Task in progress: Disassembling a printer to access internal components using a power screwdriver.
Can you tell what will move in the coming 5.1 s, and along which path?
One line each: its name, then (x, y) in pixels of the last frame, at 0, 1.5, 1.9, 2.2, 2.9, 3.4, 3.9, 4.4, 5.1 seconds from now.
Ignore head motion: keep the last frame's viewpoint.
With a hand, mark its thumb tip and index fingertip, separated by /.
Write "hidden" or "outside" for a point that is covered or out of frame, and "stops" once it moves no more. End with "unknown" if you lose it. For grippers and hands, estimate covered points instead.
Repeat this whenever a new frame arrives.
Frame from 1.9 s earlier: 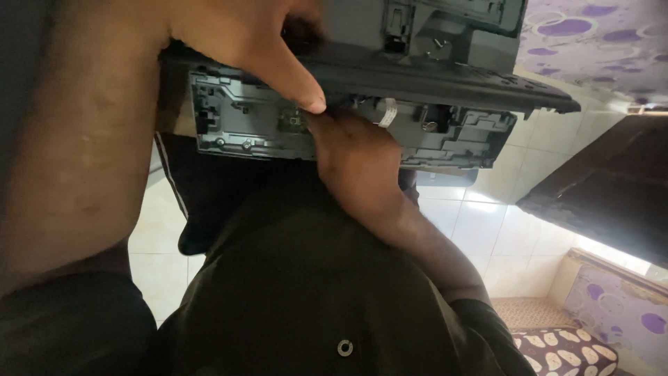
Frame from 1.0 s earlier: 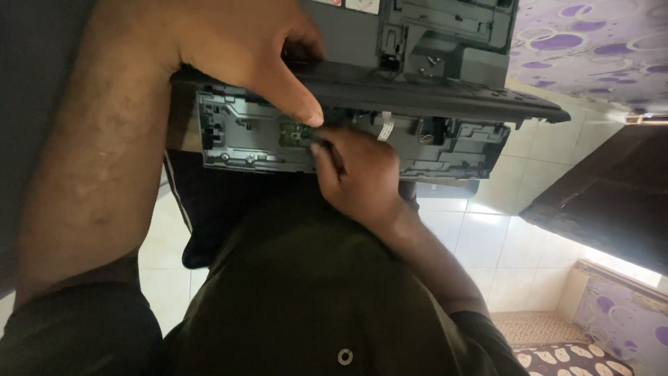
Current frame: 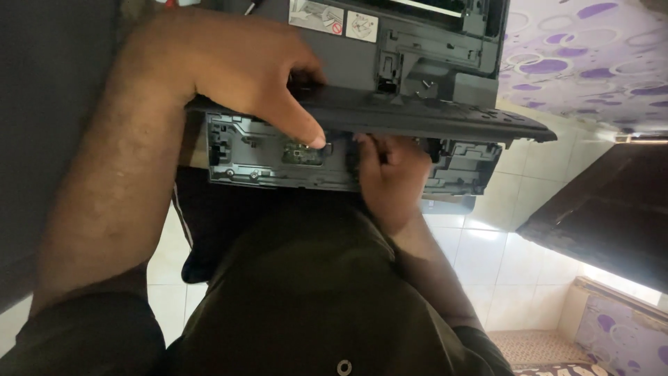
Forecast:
black printer control panel: (374, 113) (593, 182) (501, 196) (458, 179) (433, 209) (432, 200) (435, 199) hidden hidden
left hand: (319, 139)/(299, 121) (331, 168)/(299, 82) (347, 157)/(309, 90) (337, 159)/(308, 86) (289, 158)/(278, 106) (280, 158)/(266, 118) (316, 154)/(305, 92) (342, 145)/(307, 80) (316, 151)/(289, 75)
right hand: (362, 137)/(365, 149) (649, 227)/(631, 193) (497, 197)/(493, 194) (460, 181)/(457, 178) (433, 212)/(438, 206) (436, 202)/(441, 205) (438, 202)/(452, 216) (520, 169)/(562, 139) (435, 160)/(460, 113)

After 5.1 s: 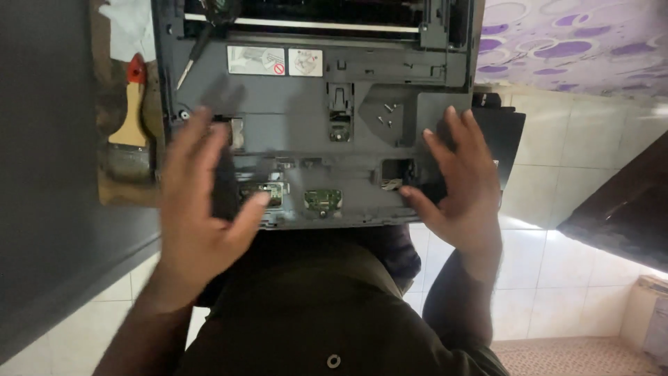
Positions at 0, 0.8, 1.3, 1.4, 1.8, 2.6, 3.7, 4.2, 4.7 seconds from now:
red and black screwdriver: (212, 19) hidden hidden hidden hidden (557, 226) (555, 248) (568, 279) (548, 274)
right hand: (401, 186)/(427, 134) (358, 224)/(367, 172) (338, 221)/(352, 148) (334, 221)/(353, 147) (334, 216)/(360, 145) (621, 237)/(610, 182) (530, 315)/(545, 236) (542, 281)/(498, 224) (646, 306)/(603, 284)

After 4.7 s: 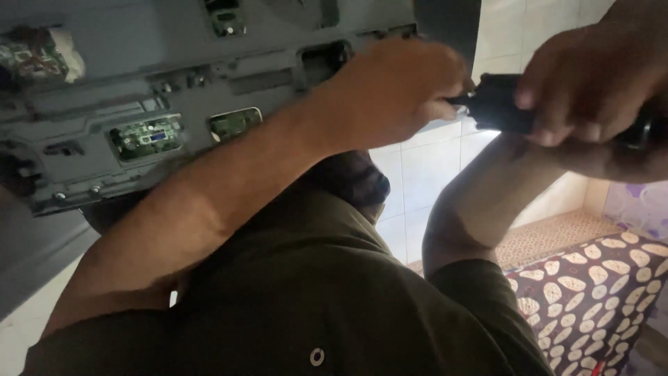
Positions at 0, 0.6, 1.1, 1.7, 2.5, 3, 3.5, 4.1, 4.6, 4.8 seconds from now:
red and black screwdriver: (548, 107) (559, 76) (563, 67) (562, 75) (569, 76) (577, 71) (571, 93) (594, 88) (554, 170) (567, 141)
left hand: (460, 118)/(451, 100) (460, 101)/(465, 79) (455, 98)/(443, 90) (464, 112)/(458, 84) (459, 97)/(465, 85) (456, 100)/(457, 79) (465, 120)/(441, 93) (464, 114)/(441, 90) (404, 95)/(404, 121) (402, 89)/(412, 106)
right hand: (665, 138)/(601, 132) (663, 57)/(576, 33) (557, 100)/(635, 5) (483, 88)/(584, 5) (548, 85)/(587, 28) (524, 111)/(609, 8) (515, 124)/outside (567, 78)/(627, 38) (512, 210)/(531, 144) (528, 175)/(551, 98)

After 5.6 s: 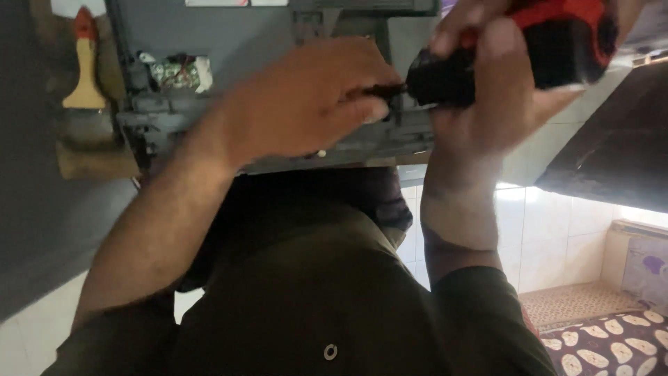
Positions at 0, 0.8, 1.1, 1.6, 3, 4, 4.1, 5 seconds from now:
red and black screwdriver: (506, 60) (326, 129) (355, 148) (323, 165) (348, 143) (343, 123) (350, 117) (355, 123)
left hand: (385, 105)/(401, 97) (321, 155)/(329, 145) (323, 161)/(326, 162) (327, 163)/(322, 156) (327, 155)/(327, 155) (318, 156)/(333, 146) (325, 145)/(314, 156) (328, 151)/(332, 149)
right hand: (500, 26)/outside (357, 166)/(333, 69) (381, 199)/(317, 123) (308, 178)/(314, 140) (320, 177)/(314, 91) (324, 137)/(343, 73) (332, 131)/(359, 60) (348, 154)/(386, 31)

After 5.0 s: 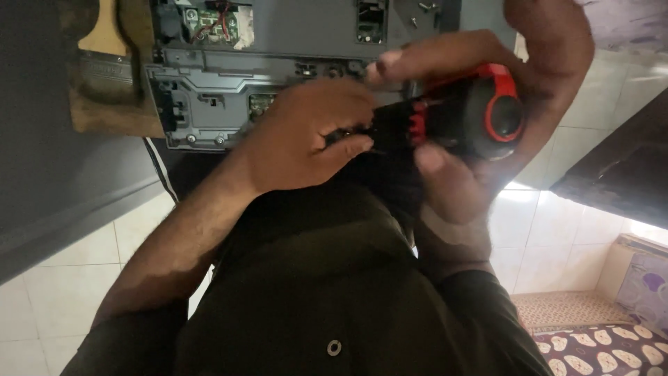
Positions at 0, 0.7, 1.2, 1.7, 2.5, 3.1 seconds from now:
red and black screwdriver: (438, 118) (421, 141) (435, 125) (420, 128) (452, 117) (416, 165)
left hand: (376, 141)/(379, 139) (379, 149)/(372, 132) (380, 146)/(366, 138) (374, 145)/(366, 125) (372, 139)/(364, 129) (353, 154)/(338, 137)
right hand: (417, 152)/(516, 5) (386, 207)/(507, 31) (367, 198)/(485, 33) (369, 177)/(478, 10) (434, 157)/(441, 35) (440, 229)/(409, 139)

